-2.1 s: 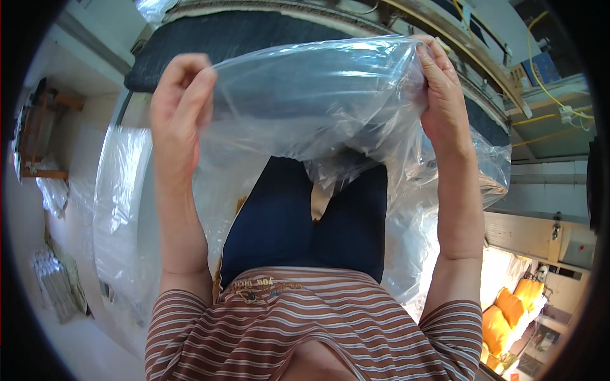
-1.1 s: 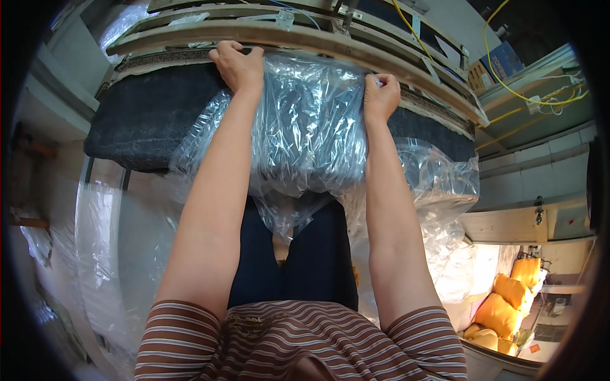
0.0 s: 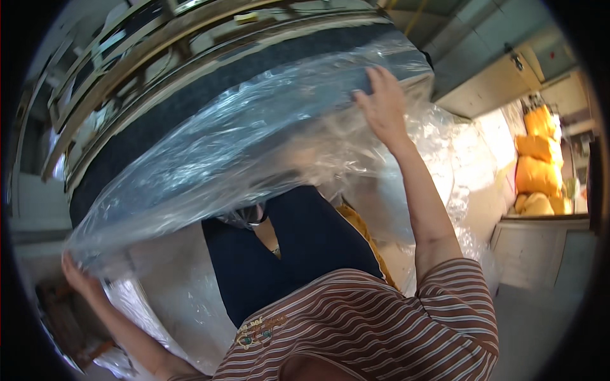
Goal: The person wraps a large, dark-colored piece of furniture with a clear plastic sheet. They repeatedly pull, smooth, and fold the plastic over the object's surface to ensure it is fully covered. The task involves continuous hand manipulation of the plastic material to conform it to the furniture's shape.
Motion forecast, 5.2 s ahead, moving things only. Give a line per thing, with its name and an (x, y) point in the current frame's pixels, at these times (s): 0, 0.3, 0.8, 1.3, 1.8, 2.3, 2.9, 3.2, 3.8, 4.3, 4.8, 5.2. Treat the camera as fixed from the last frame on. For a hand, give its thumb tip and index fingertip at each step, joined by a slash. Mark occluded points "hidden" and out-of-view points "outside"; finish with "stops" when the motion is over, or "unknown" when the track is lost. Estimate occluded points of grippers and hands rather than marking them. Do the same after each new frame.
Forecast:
clear plastic sheet: (262, 148) (257, 171) (284, 174) (304, 154) (317, 111) (292, 138) (235, 160) (200, 184) (133, 217) (212, 192) (306, 154) (278, 141)
left hand: (65, 257)/(64, 252) (54, 309)/(53, 312) (170, 156)/(171, 144) (290, 106)/(292, 93) (189, 74)/(194, 66) (64, 246)/(61, 248) (67, 211)/(68, 211) (67, 204)/(67, 202) (68, 202)/(69, 204) (64, 214)/(65, 213) (69, 205)/(70, 205) (70, 253)/(68, 256)
right hand: (355, 93)/(366, 71) (328, 114)/(326, 101) (284, 127)/(288, 120) (308, 126)/(294, 104) (367, 55)/(366, 52) (395, 47)/(400, 41) (405, 35)/(401, 40) (296, 11)/(292, 11) (139, 233)/(143, 226) (293, 220)/(292, 209) (526, 44)/(532, 39) (393, 42)/(404, 38)

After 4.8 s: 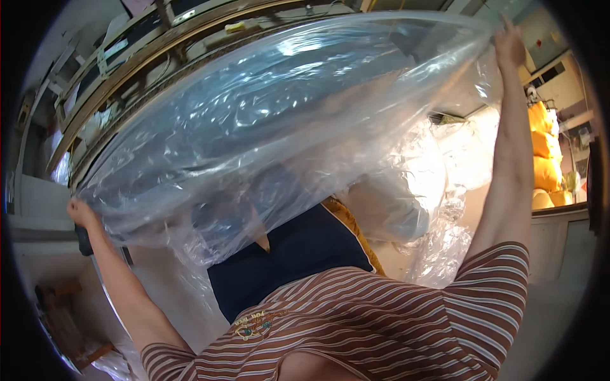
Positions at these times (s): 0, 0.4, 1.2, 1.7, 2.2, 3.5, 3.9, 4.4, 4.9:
clear plastic sheet: (281, 138) (265, 137) (251, 149) (259, 156) (201, 160) (218, 138) (229, 145) (176, 181) (170, 185)
left hand: (73, 201)/(73, 202) (71, 247)/(69, 251) (64, 285)/(64, 284) (93, 322)/(92, 318) (72, 193)/(73, 192) (58, 204)/(63, 200) (70, 189)/(68, 185) (75, 213)/(77, 216) (77, 210)/(77, 209)
right hand: (496, 22)/(503, 17) (371, 41)/(383, 36) (299, 66)/(296, 48) (296, 38)/(296, 34) (354, 20)/(356, 20) (345, 40)/(349, 34) (353, 68)/(347, 53) (381, 49)/(377, 38) (379, 44)/(378, 34)

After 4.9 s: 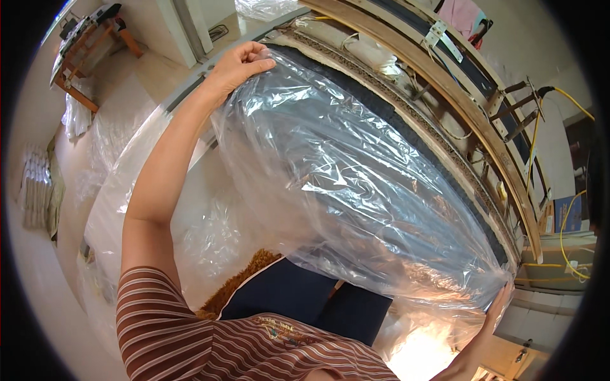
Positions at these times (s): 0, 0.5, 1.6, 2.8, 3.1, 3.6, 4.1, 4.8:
clear plastic sheet: (348, 186) (407, 233) (424, 267) (429, 253) (413, 226) (416, 214) (421, 215) (432, 253)
left hand: (271, 62)/(269, 59) (205, 15)/(210, 18) (213, 110)/(207, 111) (169, 85)/(178, 77) (302, 48)/(300, 49) (328, 41)/(314, 41) (313, 38)/(306, 34) (410, 276)/(420, 273)
right hand: (503, 289)/(509, 282) (489, 274)/(498, 263) (473, 285)/(488, 268) (535, 238)/(533, 236) (511, 247)/(511, 248) (511, 236)/(512, 241) (517, 240)/(512, 245) (490, 256)/(491, 254)

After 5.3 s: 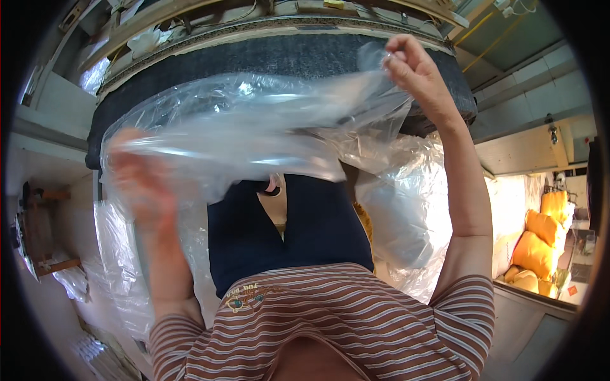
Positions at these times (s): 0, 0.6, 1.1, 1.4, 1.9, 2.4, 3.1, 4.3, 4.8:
clear plastic sheet: (253, 138) (253, 159) (227, 155) (271, 114) (289, 114) (279, 109) (291, 96) (261, 96) (261, 96)
clear plastic sheet: hidden hidden (407, 192) (407, 192) (407, 192) (407, 192) (410, 198) (448, 203) (269, 151)
left hand: (123, 155)/(132, 145) (264, 162)/(274, 112) (73, 92)/(82, 88) (77, 131)/(81, 130) (76, 137)/(73, 140) (207, 69)/(210, 54) (207, 56)/(208, 45) (453, 164)/(452, 161) (102, 85)/(93, 84)
right hand: (388, 62)/(387, 52) (340, 158)/(330, 139) (452, 177)/(451, 174) (515, 71)/(518, 71) (447, 66)/(455, 59) (484, 110)/(479, 109) (429, 198)/(425, 197) (503, 206)/(504, 194) (243, 344)/(211, 331)

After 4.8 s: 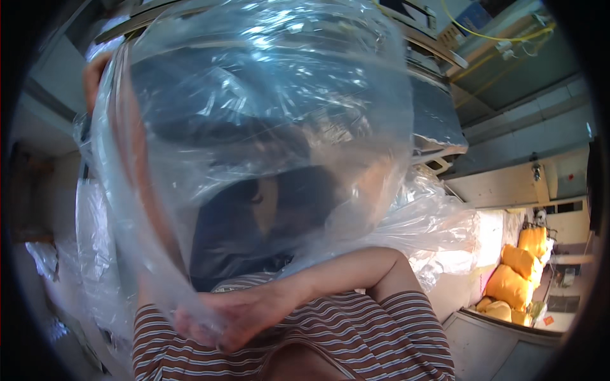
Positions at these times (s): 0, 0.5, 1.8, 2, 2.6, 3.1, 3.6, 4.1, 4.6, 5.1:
clear plastic sheet: (257, 105) (257, 105) (257, 105) (257, 105) (257, 105) (238, 98) (231, 114) (279, 121) (276, 130) (256, 131)
clear plastic sheet: (262, 157) (200, 200) (202, 193) (204, 196) (184, 190) (162, 184) (159, 191) (253, 193) (288, 160) (272, 169)
left hand: (115, 64)/(106, 60) (111, 241)/(109, 232) (158, 100)/(160, 102) (147, 97)/(148, 97) (145, 100)/(146, 101) (82, 148)/(81, 148) (72, 150)/(73, 148) (75, 115)/(73, 116) (51, 145)/(53, 145) (18, 180)/(20, 179)
right hand: (222, 338)/(190, 324) (245, 141)/(235, 103) unknown

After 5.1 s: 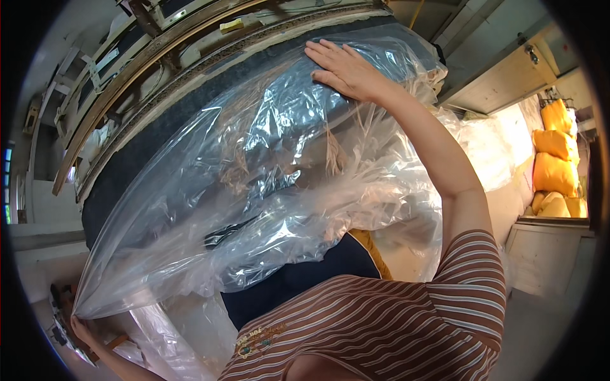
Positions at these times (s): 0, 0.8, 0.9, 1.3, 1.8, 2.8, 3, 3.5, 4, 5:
clear plastic sheet: (243, 152) (227, 159) (202, 176) (223, 164) (218, 150) (256, 138) (273, 132) (292, 127) (262, 157) (255, 161)
clear plastic sheet: (262, 195) (243, 189) (221, 197) (227, 189) (221, 172) (268, 164) (284, 158) (305, 152) (276, 178) (270, 185)
left hand: (72, 310)/(73, 308) (71, 308)/(69, 302) (61, 275)/(61, 268) (82, 195)/(83, 193) (85, 185)/(87, 190) unknown
right hand: (319, 75)/(313, 48) outside outside (393, 8)/(396, 9) (396, 1)/(404, 5) (380, 65)/(383, 44) (398, 64)/(406, 44) (411, 13)/(415, 7) (371, 76)/(376, 60) (367, 78)/(372, 72)

